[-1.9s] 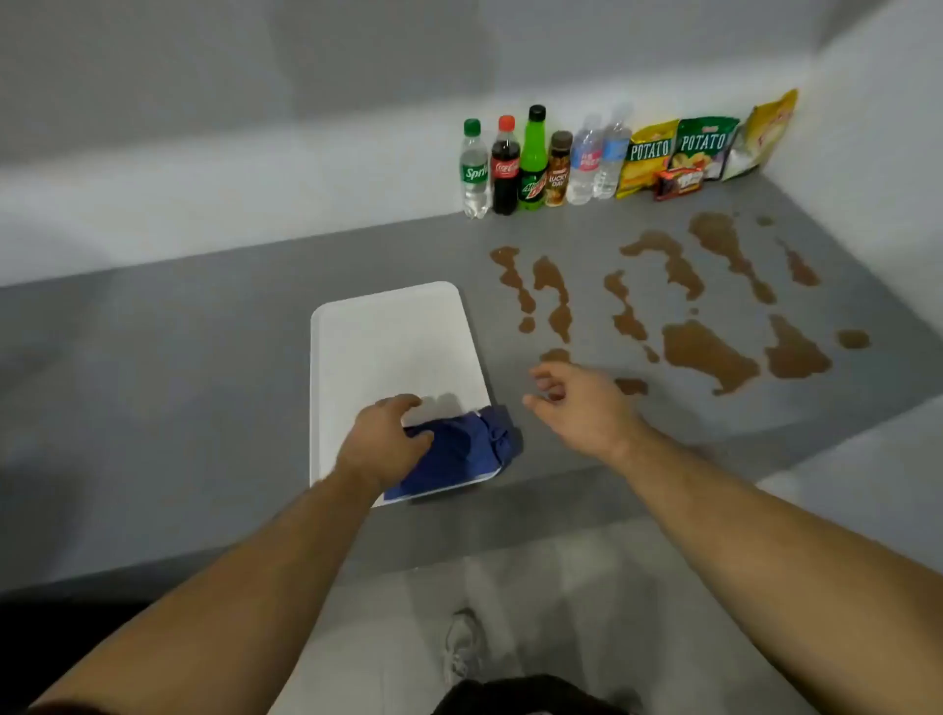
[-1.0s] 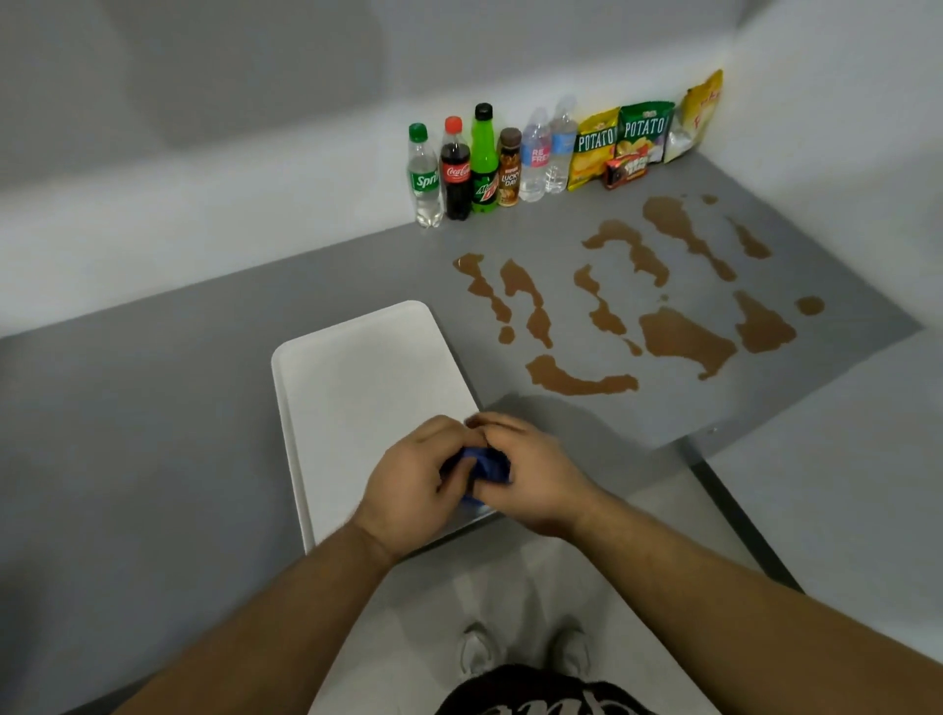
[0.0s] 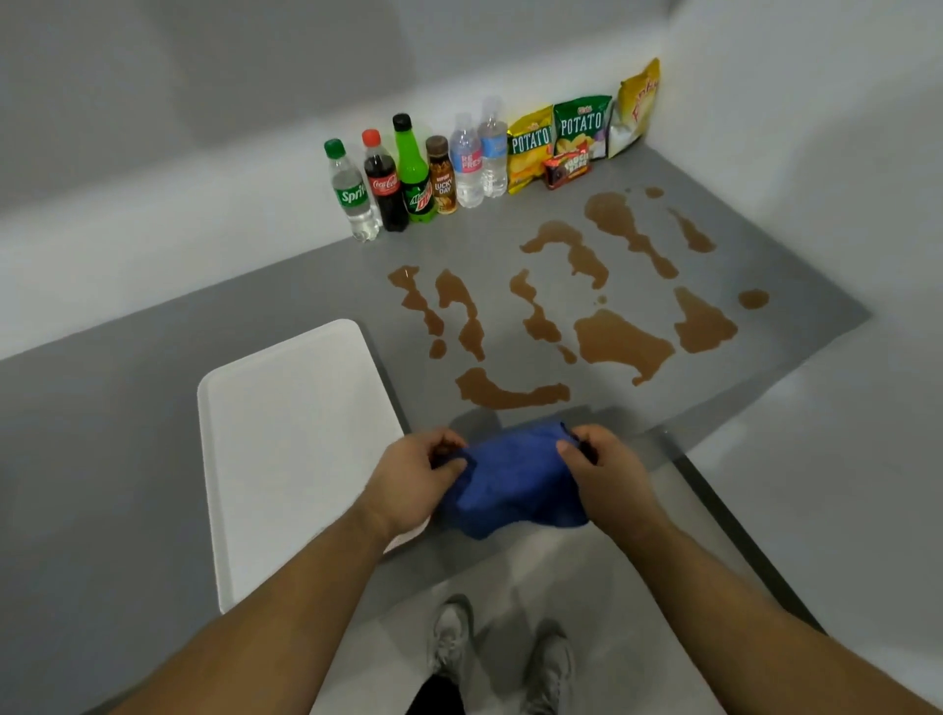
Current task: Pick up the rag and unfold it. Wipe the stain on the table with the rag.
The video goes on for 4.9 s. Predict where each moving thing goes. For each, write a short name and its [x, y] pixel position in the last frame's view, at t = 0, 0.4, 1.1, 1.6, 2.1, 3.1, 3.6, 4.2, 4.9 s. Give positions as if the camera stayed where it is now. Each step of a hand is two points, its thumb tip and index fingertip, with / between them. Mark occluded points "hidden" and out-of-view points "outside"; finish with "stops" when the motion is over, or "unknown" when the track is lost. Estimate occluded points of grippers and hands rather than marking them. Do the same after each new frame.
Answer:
blue cloth rag: [516, 479] [495, 463] [524, 452] [548, 438] [546, 433] [530, 431] [518, 429] [495, 408] [497, 432]
left hand: [458, 460]/[470, 452] [444, 452]/[444, 441] [420, 432]/[421, 407] [425, 409]/[421, 388] [417, 408]/[414, 382] [414, 408]/[413, 381] [418, 404]/[411, 376] [396, 373]/[392, 344] [395, 378]/[390, 349]
right hand: [562, 439]/[560, 441] [495, 458]/[509, 431] [472, 454]/[523, 409] [497, 427]/[544, 386] [489, 425]/[526, 380] [475, 414]/[507, 372] [461, 413]/[500, 369] [448, 382]/[486, 350] [458, 414]/[476, 377]

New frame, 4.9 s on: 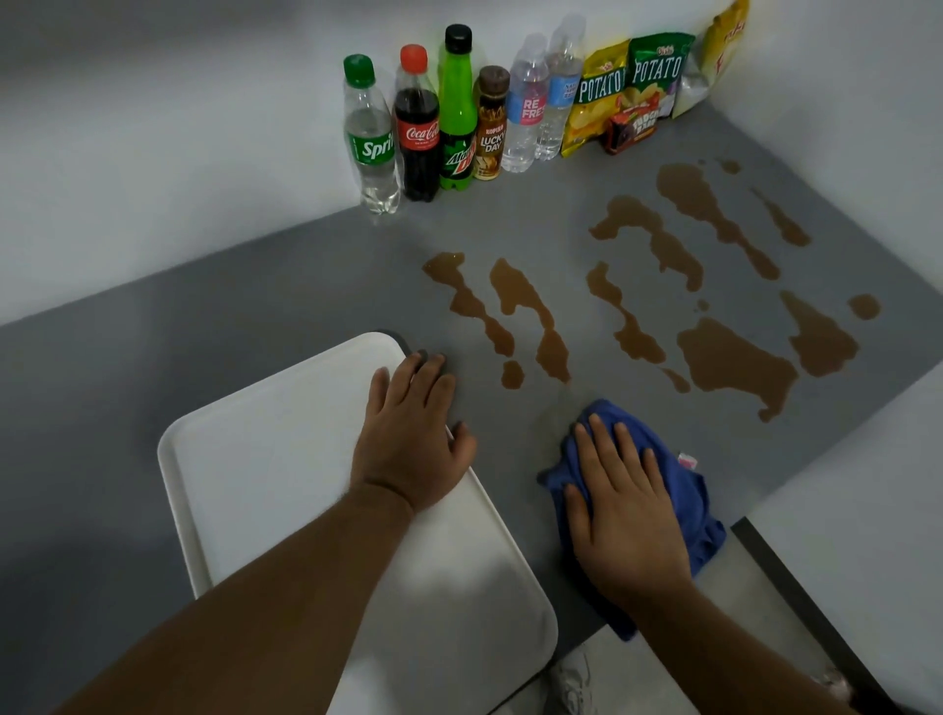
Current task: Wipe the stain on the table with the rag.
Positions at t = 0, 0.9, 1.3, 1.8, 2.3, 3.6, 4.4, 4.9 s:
blue cloth rag: [631, 509] [585, 424] [576, 423] [572, 415] [580, 407] [550, 375] [524, 316] [532, 364]
left hand: [462, 425]/[446, 381] [467, 416]/[449, 379] [463, 420]/[447, 378] [463, 420]/[449, 382] [437, 373]/[419, 343] [424, 364]/[408, 331] stops
right hand: [567, 481]/[580, 424] [528, 404]/[533, 358] [512, 419]/[505, 371] [508, 409]/[507, 360] [513, 404]/[534, 346] [494, 367]/[507, 321] [471, 297]/[489, 259] [475, 357]/[488, 312]

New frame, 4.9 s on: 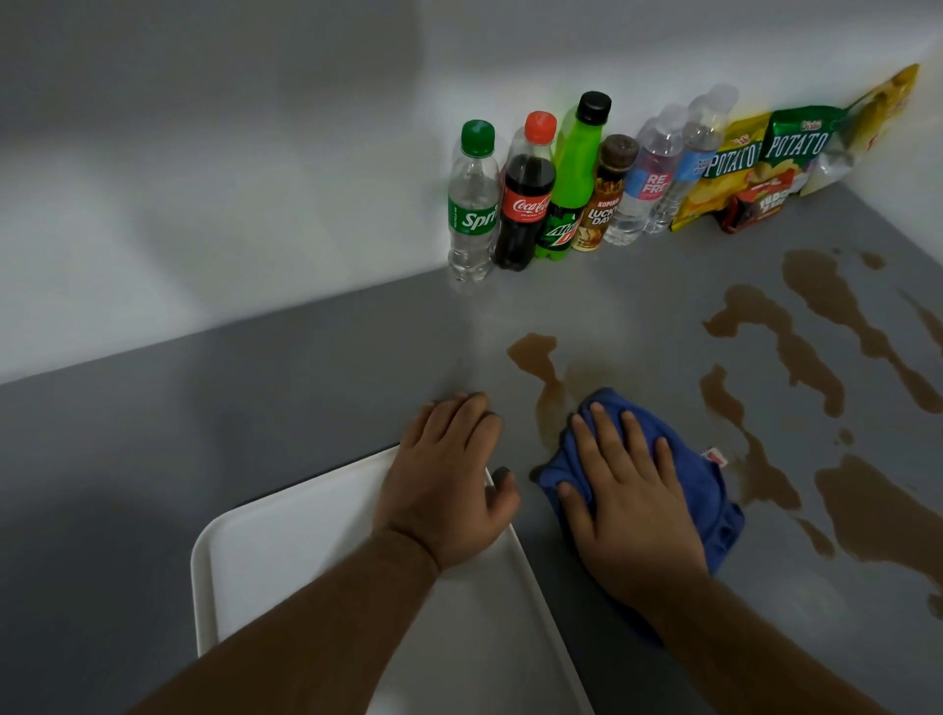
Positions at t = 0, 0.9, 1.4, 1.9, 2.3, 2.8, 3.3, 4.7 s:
blue cloth rag: [638, 498] [624, 438] [599, 419] [581, 399] [573, 407] [565, 401] [609, 361] [646, 472]
right hand: [567, 478]/[583, 417] [574, 417]/[593, 367] [553, 397]/[558, 349] [541, 380]/[539, 341] [525, 390]/[523, 350] [517, 381]/[515, 346] [562, 335]/[573, 306] [599, 456]/[614, 400]

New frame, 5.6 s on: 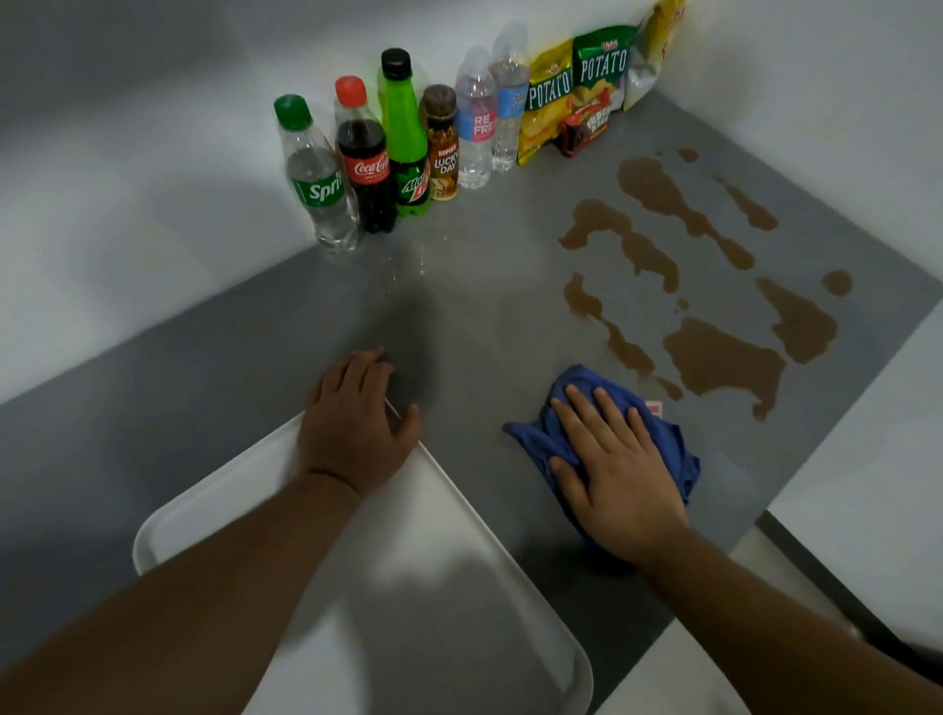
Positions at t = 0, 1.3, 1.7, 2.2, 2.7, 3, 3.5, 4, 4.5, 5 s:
blue cloth rag: [607, 454] [723, 442] [736, 454] [743, 436] [748, 431] [734, 388] [752, 383] [758, 381] [718, 374] [686, 370]
left hand: [406, 411]/[388, 382] [578, 436]/[557, 396] [576, 438]/[553, 393] [580, 440]/[557, 391] [585, 438]/[559, 390] [586, 437]/[560, 389] [585, 438]/[558, 388] stops
right hand: [556, 454]/[562, 400] [670, 426]/[676, 377] [689, 458]/[683, 404] [695, 442]/[684, 390] [701, 439]/[689, 386] [682, 372]/[685, 328] [698, 366]/[705, 322] [700, 375]/[707, 322] [665, 367]/[667, 318] [635, 368]/[632, 320]

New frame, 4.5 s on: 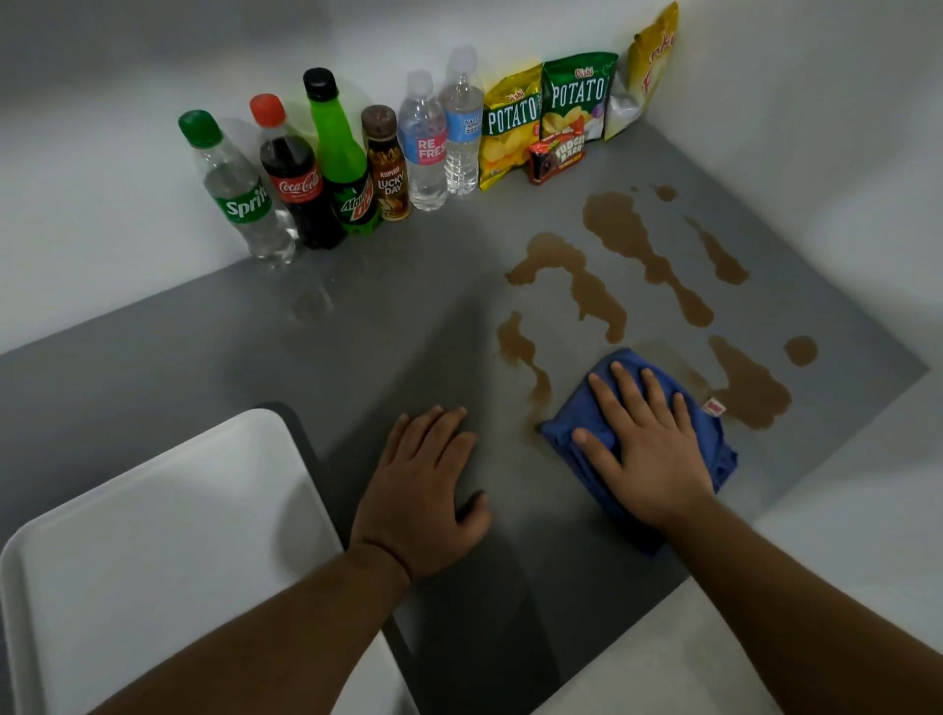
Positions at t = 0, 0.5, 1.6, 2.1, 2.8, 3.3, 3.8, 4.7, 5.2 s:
blue cloth rag: [639, 442] [606, 434] [563, 364] [619, 374] [598, 331] [585, 303] [564, 278] [548, 261] [548, 267]
left hand: [478, 498]/[467, 440] [478, 498]/[471, 440] [484, 500]/[476, 444] [476, 437]/[468, 401] [487, 374]/[476, 342] stops
right hand: [583, 428]/[600, 374] [554, 425]/[563, 371] [514, 350]/[520, 306] [572, 361]/[578, 319] [548, 312]/[564, 272] [539, 285]/[548, 250] [520, 265]/[526, 230] [504, 250]/[501, 217] [506, 254]/[503, 221]

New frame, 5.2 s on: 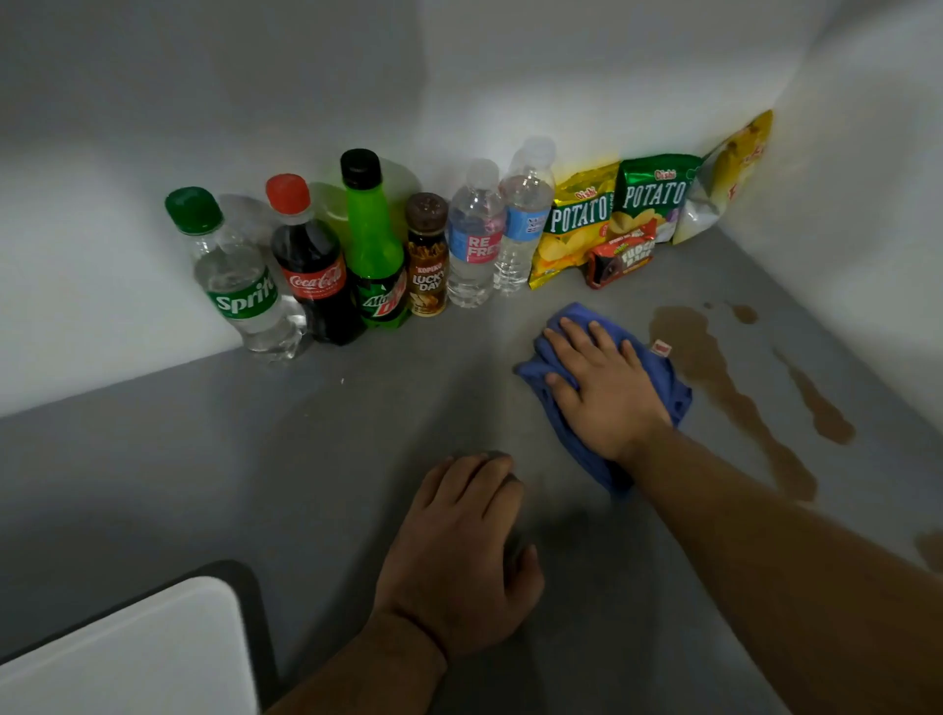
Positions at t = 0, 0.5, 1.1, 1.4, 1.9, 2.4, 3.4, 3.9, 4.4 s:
blue cloth rag: [604, 394] [691, 505] [777, 649] outside outside outside [915, 664] [900, 628] [909, 613]
left hand: [527, 551]/[515, 496] [521, 550]/[508, 496] [533, 556]/[511, 503] [548, 560]/[517, 504] [724, 650]/[706, 585] [699, 652]/[686, 583] [712, 655]/[686, 583] [704, 654]/[683, 586] [699, 657]/[682, 586]
right hand: [553, 372]/[552, 329] [638, 476]/[637, 419] [717, 602]/[718, 531] outside/[760, 638] outside/[805, 630] outside/[831, 629] [845, 652]/[817, 572] [831, 603]/[811, 528] [839, 580]/[834, 511]

